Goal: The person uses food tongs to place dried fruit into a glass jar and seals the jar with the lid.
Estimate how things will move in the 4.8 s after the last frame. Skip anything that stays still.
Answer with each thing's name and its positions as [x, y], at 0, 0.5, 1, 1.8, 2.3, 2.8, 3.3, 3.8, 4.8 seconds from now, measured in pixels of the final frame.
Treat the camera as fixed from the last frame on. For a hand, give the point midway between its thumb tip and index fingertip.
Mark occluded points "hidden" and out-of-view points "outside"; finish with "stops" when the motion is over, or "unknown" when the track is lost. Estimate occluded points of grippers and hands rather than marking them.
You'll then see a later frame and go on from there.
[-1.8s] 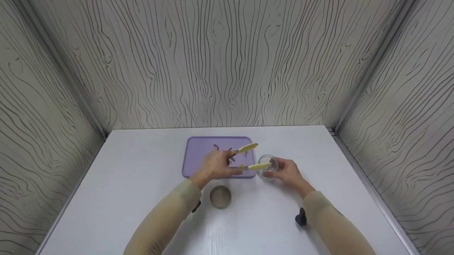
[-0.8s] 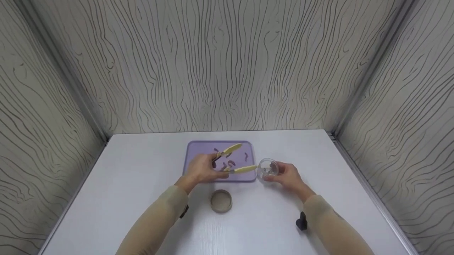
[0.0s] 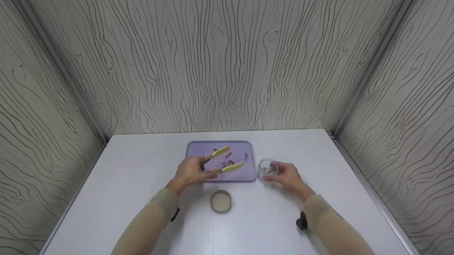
yellow-tipped food tongs: [218, 163] [211, 163] [207, 163] [202, 164] [203, 164] [203, 165] [203, 163] [204, 162] [214, 160]
curved dried fruit strip: [217, 152] [217, 152] [217, 152] [217, 152] [217, 152] [218, 152] [219, 150] [223, 147] [235, 146]
left hand: [217, 178] [211, 177] [208, 175] [204, 178] [205, 178] [205, 178] [206, 175] [208, 174] [217, 172]

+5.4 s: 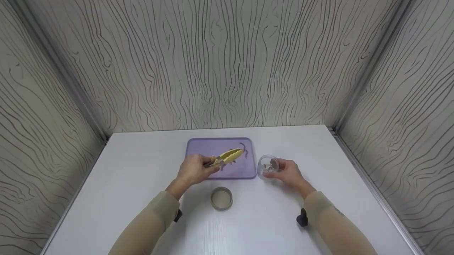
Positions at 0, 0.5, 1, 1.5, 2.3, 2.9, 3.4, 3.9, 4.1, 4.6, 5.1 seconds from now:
yellow-tipped food tongs: [222, 160] [228, 161] [238, 163] [244, 166] [247, 165] [243, 163] [237, 164] [231, 162] [228, 163] [221, 165] [216, 167]
curved dried fruit strip: [243, 146] [251, 148] [262, 151] [269, 155] hidden hidden hidden hidden hidden hidden hidden
left hand: [223, 170] [230, 172] [239, 175] [246, 177] [248, 178] [243, 179] [236, 180] [231, 178] [228, 179] [222, 180] [216, 181]

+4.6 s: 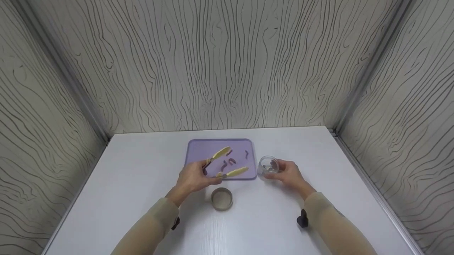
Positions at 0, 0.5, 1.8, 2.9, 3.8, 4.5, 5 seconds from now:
yellow-tipped food tongs: [221, 166] [216, 168] [207, 174] [207, 174] [205, 172] [207, 169] [211, 166]
bent dried fruit strip: [223, 166] [223, 166] [223, 166] [225, 164] [225, 163] [228, 159] [233, 157]
left hand: [222, 181] [217, 182] [209, 185] [208, 186] [208, 185] [210, 182] [214, 180]

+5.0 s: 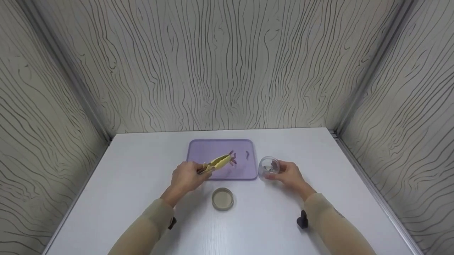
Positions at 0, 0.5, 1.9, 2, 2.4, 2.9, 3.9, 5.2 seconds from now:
yellow-tipped food tongs: [212, 166] [216, 164] [239, 164] [240, 164] [248, 165] [250, 166] [243, 164] [226, 164]
bent dried fruit strip: [234, 157] [240, 154] [263, 157] [265, 157] [272, 159] hidden hidden hidden
left hand: [215, 179] [220, 176] [241, 175] [242, 175] [248, 178] [250, 181] [244, 179] [228, 178]

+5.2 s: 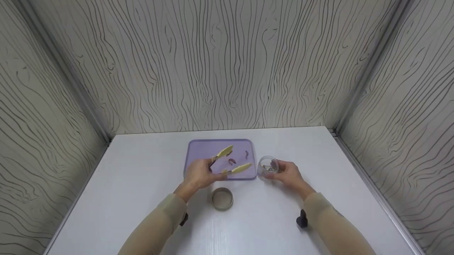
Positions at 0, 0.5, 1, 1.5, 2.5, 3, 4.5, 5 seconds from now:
yellow-tipped food tongs: [225, 164] [219, 164] [213, 163] [211, 162] [215, 161] [215, 161] [219, 158] [223, 158]
short straight dried fruit strip: [230, 154] [230, 154] [230, 154] [230, 154] [230, 154] [231, 152] [237, 148] [243, 147]
left hand: [227, 178] [221, 176] [216, 174] [214, 176] [218, 175] [218, 175] [223, 173] [227, 173]

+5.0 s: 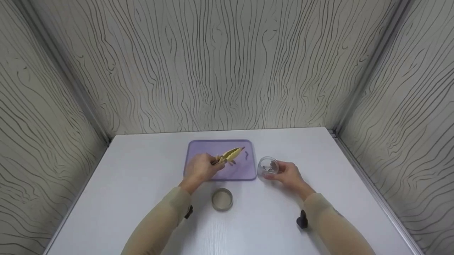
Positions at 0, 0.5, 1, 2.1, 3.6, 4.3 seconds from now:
yellow-tipped food tongs: [223, 159] [230, 160] [236, 162] [246, 166] [232, 165] [223, 166]
short straight dried fruit strip: [243, 148] [251, 150] [260, 152] hidden hidden hidden
left hand: [227, 173] [233, 172] [240, 173] [249, 179] [232, 182] [225, 180]

